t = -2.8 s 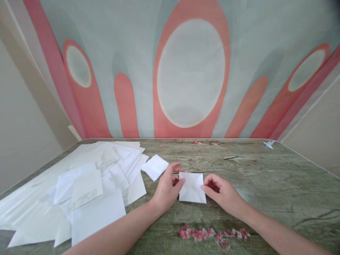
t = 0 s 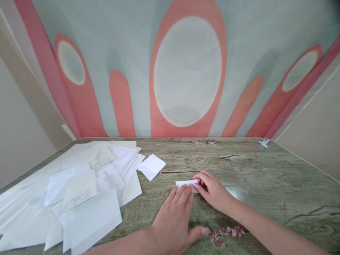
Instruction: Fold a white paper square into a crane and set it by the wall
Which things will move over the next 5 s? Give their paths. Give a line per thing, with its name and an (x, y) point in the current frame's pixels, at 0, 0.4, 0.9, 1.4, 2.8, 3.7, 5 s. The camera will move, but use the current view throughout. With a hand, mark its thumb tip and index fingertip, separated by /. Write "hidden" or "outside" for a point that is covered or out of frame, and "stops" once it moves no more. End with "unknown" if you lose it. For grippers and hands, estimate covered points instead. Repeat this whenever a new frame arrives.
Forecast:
left hand: (209, 232)/(199, 193) (207, 226)/(198, 193) (205, 219)/(198, 189) (201, 212)/(197, 187) (194, 209)/(191, 189) (191, 210)/(186, 191) (187, 206)/(178, 196)
right hand: (197, 184)/(194, 183) (197, 183)/(194, 181) (199, 186)/(193, 179) (199, 186)/(194, 179) (199, 194)/(192, 190) (209, 194)/(200, 191) (206, 193)/(199, 188)

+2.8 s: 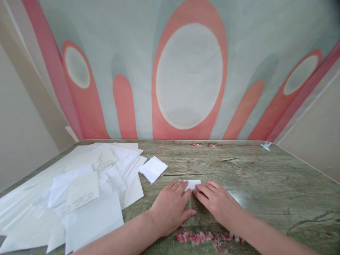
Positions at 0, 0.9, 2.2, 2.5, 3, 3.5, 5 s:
white origami paper square: (191, 185) (191, 186) (191, 186) (192, 186) (191, 187) (203, 180) (197, 182)
left hand: (196, 213)/(193, 192) (194, 214)/(188, 194) (189, 209)/(180, 199) (188, 206)/(180, 203) (183, 195)/(182, 195) (193, 193)/(190, 176) (190, 178)/(193, 175)
right hand: (201, 197)/(193, 194) (212, 197)/(202, 194) (208, 197)/(201, 192) (213, 186)/(204, 185) (194, 195)/(190, 181) (203, 173)/(200, 182) (211, 180)/(208, 181)

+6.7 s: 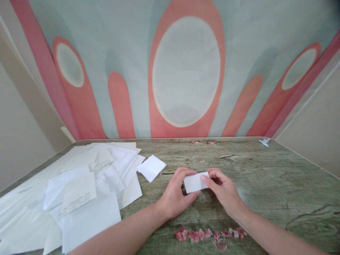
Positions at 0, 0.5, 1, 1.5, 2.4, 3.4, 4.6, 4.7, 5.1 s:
white origami paper square: (196, 182) (196, 184) (196, 186) (194, 185) (198, 183) (199, 187) (201, 186) stops
left hand: (197, 193)/(197, 175) (198, 194)/(198, 177) (192, 188)/(198, 183) (193, 189)/(197, 182) (196, 185)/(197, 178) (198, 188)/(200, 178) (200, 192)/(202, 179) (200, 191)/(202, 179) (198, 192)/(204, 181)
right hand: (204, 177)/(206, 183) (204, 177)/(207, 182) (204, 177)/(202, 182) (203, 181)/(202, 188) (201, 185)/(197, 183) (201, 184)/(195, 186) (202, 182)/(196, 185) (200, 184)/(194, 185) (199, 184)/(195, 183)

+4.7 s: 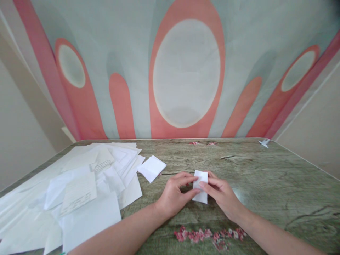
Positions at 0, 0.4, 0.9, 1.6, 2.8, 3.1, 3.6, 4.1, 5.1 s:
left hand: (200, 191)/(202, 179) (198, 192)/(204, 181) (199, 193)/(207, 181) (198, 191)/(202, 176) (199, 192)/(206, 181) (199, 194)/(206, 180) (197, 188)/(198, 174) (197, 187)/(200, 178) (196, 186)/(199, 187)
right hand: (200, 184)/(195, 185) (199, 184)/(195, 183) (199, 183)/(196, 180) (198, 186)/(194, 179) (198, 185)/(194, 182) (198, 189)/(195, 190) (201, 187)/(195, 187) (204, 188)/(200, 190) (205, 185)/(208, 176)

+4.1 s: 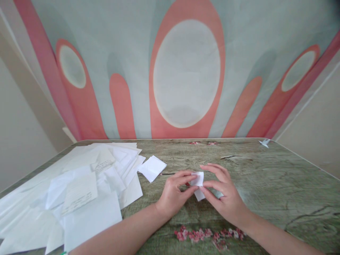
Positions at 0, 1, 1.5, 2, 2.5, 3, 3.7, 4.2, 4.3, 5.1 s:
white origami paper square: (198, 184) (200, 186) (201, 188) (201, 190) (197, 190) (200, 176) (198, 180) stops
left hand: (197, 187)/(200, 178) (196, 185)/(199, 187) (196, 186)/(194, 183) (195, 186)/(192, 179) (194, 184)/(191, 176) (192, 180)/(196, 174) (193, 181)/(193, 180) (193, 184)/(193, 183) (194, 184)/(194, 184) (196, 188)/(198, 189)
right hand: (204, 188)/(201, 190) (206, 185)/(209, 176) (203, 183)/(203, 179) (203, 182)/(202, 185) (201, 184)/(200, 189) (207, 175)/(204, 175) (202, 184)/(202, 188) (204, 186)/(199, 185) (204, 187)/(198, 185) (204, 189)/(196, 183)

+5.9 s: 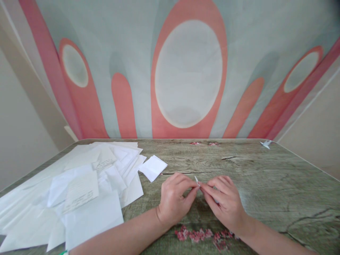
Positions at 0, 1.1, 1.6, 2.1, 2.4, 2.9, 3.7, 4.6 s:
white origami paper square: (198, 183) (200, 186) (203, 184) (202, 183) (202, 185) (200, 190) (201, 191) (198, 191)
left hand: (197, 189)/(200, 189) (201, 191)/(201, 187) (205, 200)/(206, 188) (203, 197)/(206, 188) (204, 193)/(205, 193) (200, 188)/(194, 181) (194, 186)/(195, 178) (203, 196)/(192, 201)
right hand: (205, 190)/(196, 183) (203, 183)/(202, 187) (206, 177)/(205, 181) (205, 179)/(203, 183) (203, 181)/(200, 185) (199, 184)/(198, 190) stops

